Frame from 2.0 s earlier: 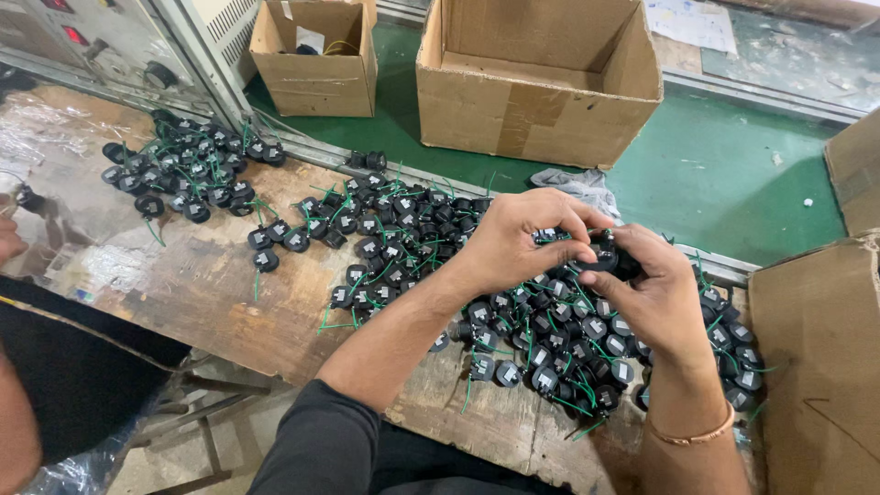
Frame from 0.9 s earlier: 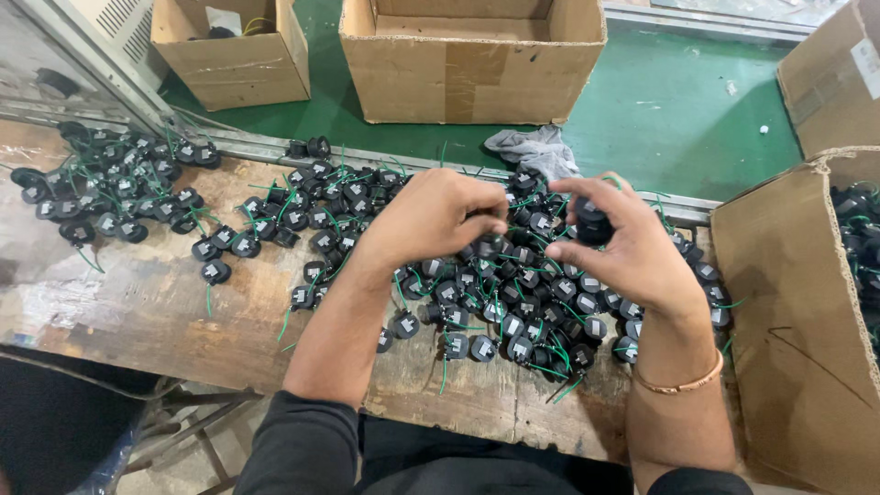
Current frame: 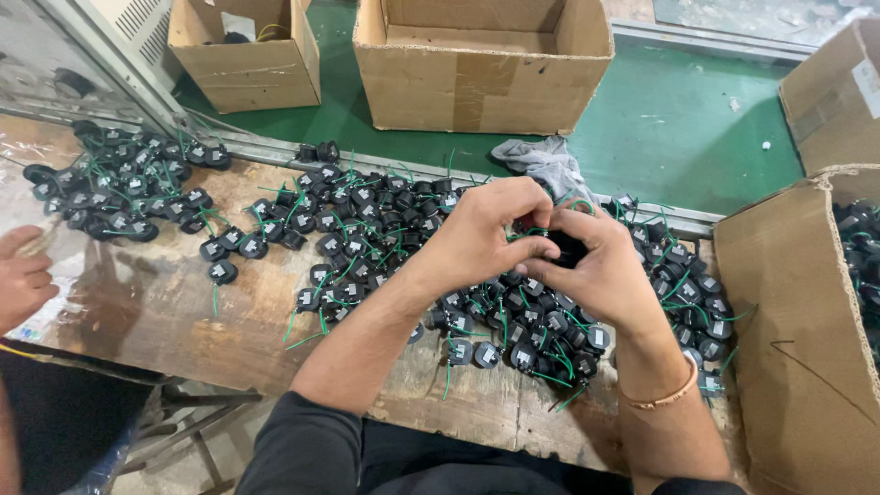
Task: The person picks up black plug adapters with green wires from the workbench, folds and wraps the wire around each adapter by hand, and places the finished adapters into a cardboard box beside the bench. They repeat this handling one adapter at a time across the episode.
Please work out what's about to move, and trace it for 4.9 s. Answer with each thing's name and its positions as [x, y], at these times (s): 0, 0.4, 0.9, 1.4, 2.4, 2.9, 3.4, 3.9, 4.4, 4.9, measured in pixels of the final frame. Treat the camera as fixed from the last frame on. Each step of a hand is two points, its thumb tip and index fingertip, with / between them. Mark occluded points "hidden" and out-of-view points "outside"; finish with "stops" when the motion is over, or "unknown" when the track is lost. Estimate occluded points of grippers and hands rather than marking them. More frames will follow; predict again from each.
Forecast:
black plug adapter with green wire: [572, 247] [576, 224] [595, 231] [592, 225] [586, 215] [510, 255] hidden hidden hidden hidden
black plug adapter with green wire: [547, 245] [597, 213] [649, 215] [553, 245] [639, 177] [553, 225] [596, 226] [656, 174] [567, 223] [589, 233]
black plug adapter with green wire: hidden hidden hidden [519, 231] [620, 174] [526, 205] [552, 232] [633, 180] [553, 198] [580, 202]
black plug adapter with green wire: hidden hidden hidden hidden hidden [503, 227] [567, 202] [607, 173] [539, 210] [550, 205]
black plug adapter with green wire: hidden hidden hidden hidden hidden hidden hidden [504, 208] [515, 220] [524, 226]
left hand: [551, 253]/[534, 219] [476, 283]/[461, 243] [469, 274]/[471, 264] [526, 200]/[532, 189] [479, 249]/[476, 237] [517, 178]/[516, 162] [536, 210]/[502, 206] [490, 218]/[485, 217] [527, 185]/[532, 169] [539, 199]/[508, 189]
right hand: [523, 271]/[534, 231] [576, 237]/[589, 197] [616, 214]/[618, 216] [512, 264]/[513, 209] [650, 179]/[622, 154] [521, 229]/[514, 188] [551, 227]/[554, 191] [647, 189]/[648, 155] [538, 223]/[544, 181] [541, 233]/[577, 179]

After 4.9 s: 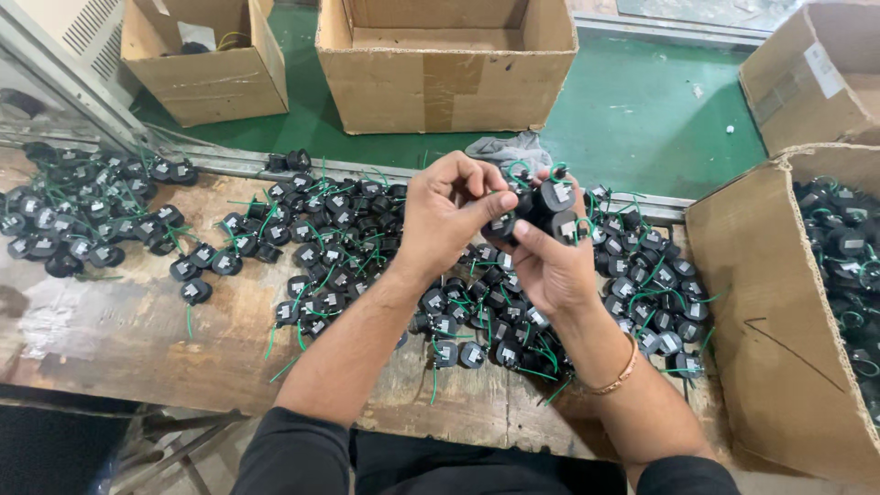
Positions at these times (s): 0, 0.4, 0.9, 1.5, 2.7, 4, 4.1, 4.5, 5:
black plug adapter with green wire: [565, 227] [744, 158] hidden hidden hidden hidden hidden hidden hidden
black plug adapter with green wire: [554, 197] [715, 145] hidden hidden hidden hidden hidden hidden hidden
black plug adapter with green wire: [525, 201] [688, 155] hidden hidden hidden hidden hidden hidden hidden
black plug adapter with green wire: [500, 224] [677, 181] hidden hidden hidden hidden hidden hidden hidden
black plug adapter with green wire: hidden hidden [481, 207] [497, 221] [599, 197] [539, 236] [544, 237] hidden hidden
black plug adapter with green wire: hidden hidden hidden hidden [480, 209] [518, 231] [521, 231] [557, 203] [533, 231]
black plug adapter with green wire: hidden hidden hidden hidden hidden hidden hidden [483, 205] [511, 228]
left hand: [513, 196]/[482, 188] [474, 196]/[468, 173] [458, 224]/[467, 209] [499, 193]/[502, 178] [478, 196]/[488, 191] [524, 225]/[496, 205] [511, 206]/[484, 191] [476, 212]/[473, 201] [500, 190]/[512, 177]
right hand: [518, 229]/[550, 174] [717, 180]/[756, 146] outside [515, 249]/[525, 166] [564, 209]/[581, 145] [503, 238]/[515, 214] [496, 251]/[516, 224] [531, 215]/[533, 169] [494, 255]/[486, 217]

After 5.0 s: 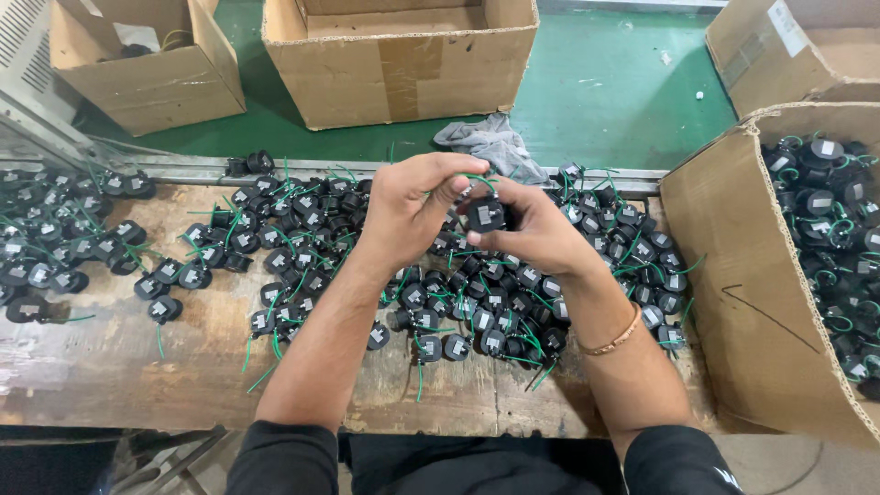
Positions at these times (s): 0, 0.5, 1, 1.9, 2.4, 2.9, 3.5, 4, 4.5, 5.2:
black plug adapter with green wire: [509, 216] hidden hidden hidden hidden [577, 165] hidden hidden hidden hidden
black plug adapter with green wire: [485, 214] [506, 222] [581, 188] [502, 230] [525, 231] [621, 158] [542, 199] [559, 213] [560, 228] hidden
black plug adapter with green wire: hidden hidden [458, 240] [468, 222] [488, 227] [606, 138] [522, 176] [537, 184] [539, 201] hidden
left hand: [470, 177]/[481, 163] [490, 233]/[483, 215] [455, 247]/[467, 237] [472, 175]/[480, 165] [492, 206]/[463, 180] [474, 218]/[488, 213] [477, 185]/[481, 172] [482, 198]/[484, 192] [490, 214]/[472, 203] [443, 236]/[454, 229]
right hand: [471, 244]/[461, 205] [485, 252]/[488, 218] [529, 206]/[555, 189] [467, 254]/[453, 199] [485, 253]/[492, 208] [607, 145]/[594, 117] [512, 195]/[510, 170] [517, 219]/[527, 170] [495, 239]/[519, 192] [796, 189]/[841, 152]

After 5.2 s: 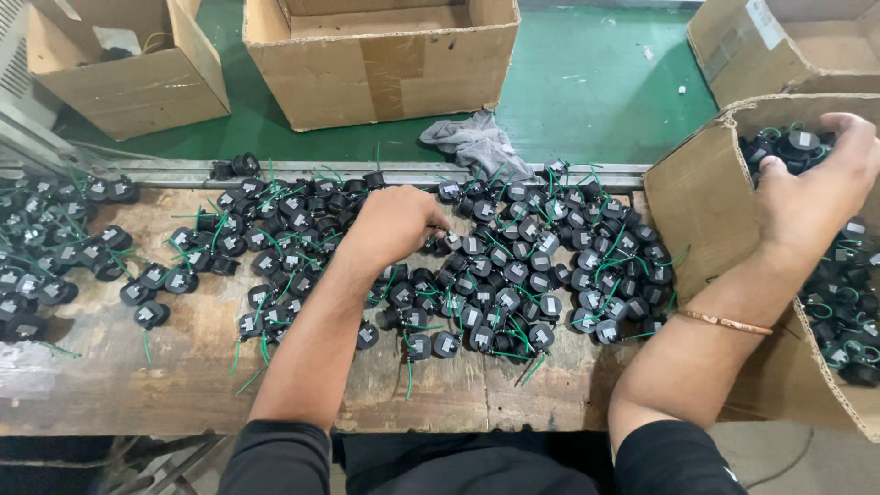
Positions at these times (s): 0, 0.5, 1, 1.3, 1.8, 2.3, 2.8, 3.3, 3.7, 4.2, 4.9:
black plug adapter with green wire: [444, 242] [479, 226] [499, 212] [487, 223] [512, 200] [521, 199] [523, 198] [525, 200] [485, 229] [515, 214] hidden
black plug adapter with green wire: hidden hidden hidden hidden hidden hidden [416, 231] [412, 240] [457, 205] [490, 212] [513, 210]
left hand: [432, 235]/[443, 228] [464, 199]/[465, 186] [485, 228]/[476, 206] [460, 225]/[443, 210] [400, 245]/[407, 230] [410, 246]/[413, 226] [399, 222]/[404, 219] [402, 233]/[407, 224] [458, 183]/[456, 163] [481, 211]/[471, 195] [395, 217]/[393, 211]
right hand: [777, 181]/[820, 144] [493, 265]/[481, 191] [473, 239]/[475, 217] [464, 237]/[474, 203] [495, 212]/[478, 172] [494, 211]/[488, 174] [497, 212]/[490, 177] [496, 217]/[490, 180] [456, 244]/[443, 194] [472, 239]/[481, 211] [483, 217]/[472, 193]

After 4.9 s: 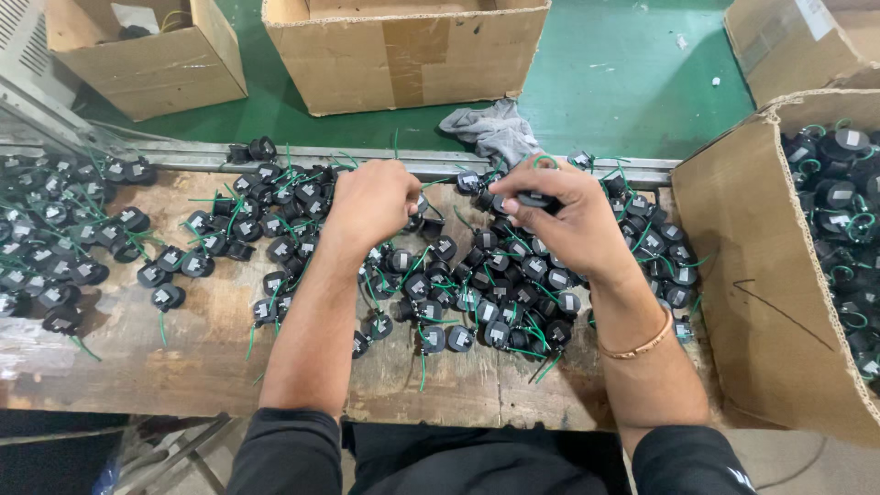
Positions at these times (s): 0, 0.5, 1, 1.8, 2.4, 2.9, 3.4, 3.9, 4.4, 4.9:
black plug adapter with green wire: hidden hidden hidden hidden hidden hidden [530, 182] [476, 227] [506, 207] [535, 186]
black plug adapter with green wire: [533, 203] hidden hidden [502, 184] hidden hidden [545, 163] hidden hidden hidden
black plug adapter with green wire: [415, 209] [492, 214] [493, 221] [526, 197] [521, 214] [517, 219] [576, 161] [516, 197] [539, 206] [576, 151]
black plug adapter with green wire: hidden hidden hidden [434, 186] [486, 203] [486, 205] [560, 135] [496, 176] [517, 179] [568, 136]
black plug adapter with green wire: hidden hidden hidden hidden hidden hidden [417, 202] [477, 206] [482, 206] [538, 151]
left hand: [410, 206]/[409, 200] [482, 182]/[485, 162] [487, 192]/[460, 175] [427, 165]/[434, 161] [486, 198]/[477, 185] [491, 197]/[475, 162] [419, 186]/[414, 178] [476, 173]/[479, 161] [491, 188]/[470, 168] [383, 167]/[376, 161]
right hand: [502, 210]/[492, 184] [472, 241]/[467, 213] [471, 245]/[479, 219] [488, 214]/[481, 161] [469, 227]/[489, 198] [468, 234]/[496, 198] [593, 144]/[552, 118] [496, 194]/[488, 151] [491, 210]/[513, 152] [582, 145]/[569, 113]

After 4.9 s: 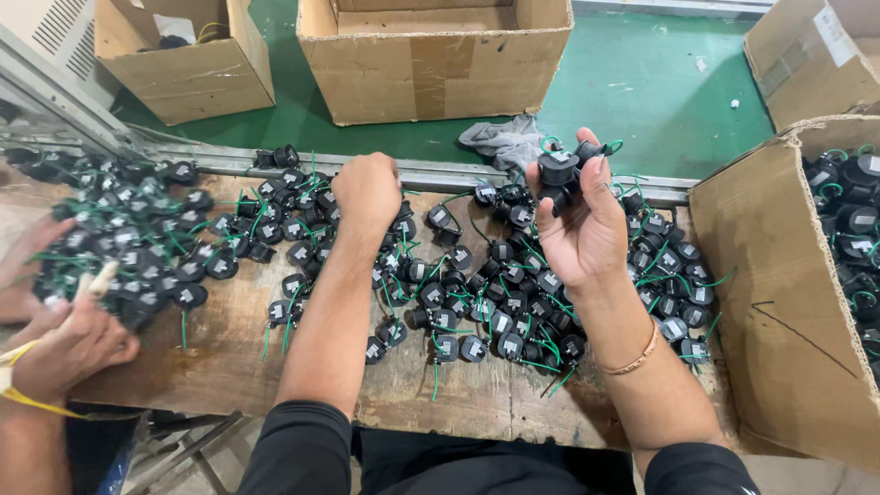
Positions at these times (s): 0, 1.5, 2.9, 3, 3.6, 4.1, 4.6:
black plug adapter with green wire: [594, 168] [524, 221] outside outside hidden hidden hidden
black plug adapter with green wire: [557, 166] [517, 190] [873, 165] outside hidden hidden hidden
black plug adapter with green wire: hidden [487, 227] [861, 183] [860, 195] hidden hidden hidden
black plug adapter with green wire: hidden hidden hidden hidden [442, 195] [508, 220] [502, 227]
left hand: [401, 177]/[394, 171] [498, 185]/[500, 171] [440, 218]/[426, 194] [435, 215]/[425, 192] [439, 167]/[440, 163] [495, 190]/[505, 174] [509, 209]/[481, 200]
right hand: [601, 161]/[589, 131] [503, 224]/[516, 167] outside outside [826, 147]/outside [491, 247]/[483, 201] [488, 242]/[494, 205]

